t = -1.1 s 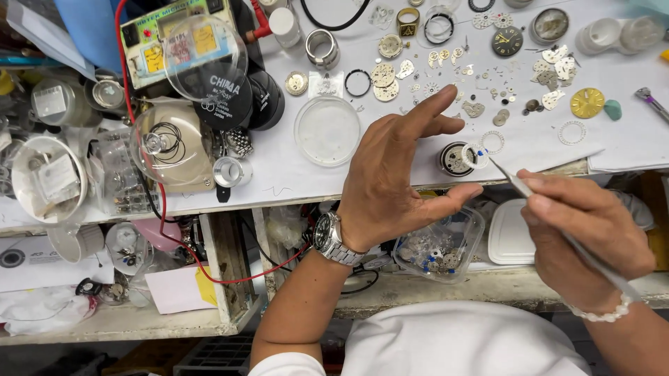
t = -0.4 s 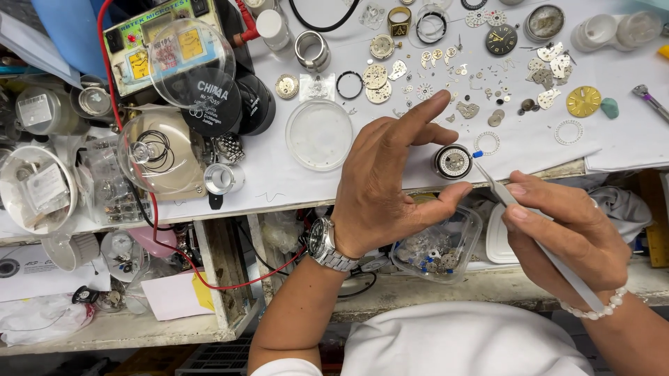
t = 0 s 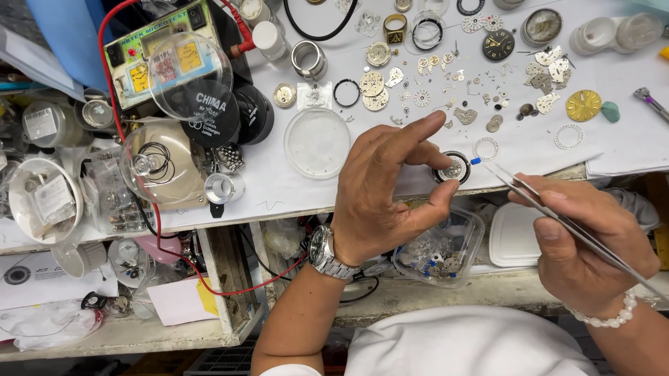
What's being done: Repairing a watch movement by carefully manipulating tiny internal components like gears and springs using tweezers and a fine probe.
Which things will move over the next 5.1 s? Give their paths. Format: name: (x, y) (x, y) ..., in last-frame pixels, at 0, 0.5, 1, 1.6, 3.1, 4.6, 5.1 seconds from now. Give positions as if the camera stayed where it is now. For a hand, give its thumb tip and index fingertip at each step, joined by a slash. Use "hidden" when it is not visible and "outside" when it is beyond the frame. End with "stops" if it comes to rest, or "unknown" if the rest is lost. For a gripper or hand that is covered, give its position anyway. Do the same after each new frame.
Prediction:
metal tweezers: (575, 231) (564, 213) (558, 202) (550, 207) (551, 195) (554, 180) (552, 182)
right hand: (545, 219)/(551, 198) (537, 207)/(542, 187) (535, 202)/(520, 184) (511, 204)/(503, 185) (513, 197)/(502, 177) (514, 184)/(501, 168) (514, 184)/(498, 170)

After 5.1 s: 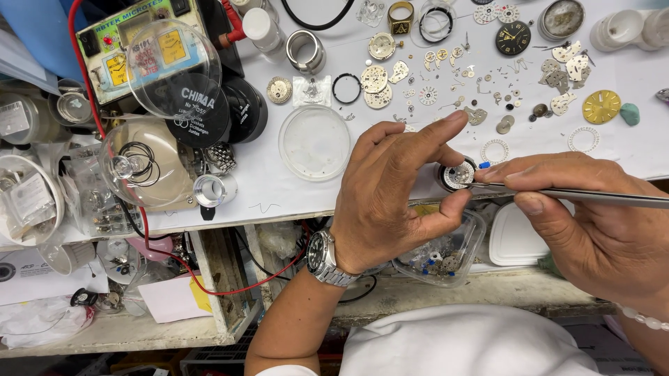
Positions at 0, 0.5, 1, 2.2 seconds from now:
metal tweezers: (573, 194) (574, 187) (599, 194) outside
watch movement in round black holder: (458, 174) (458, 174) (464, 173) (483, 174)
left hand: (464, 185)/(452, 126) (463, 183)/(453, 124) (463, 178)/(455, 126) (500, 207)/(464, 115)
right hand: (530, 194)/(513, 178) (545, 189)/(529, 173) (585, 192)/(581, 174) (660, 194)/outside

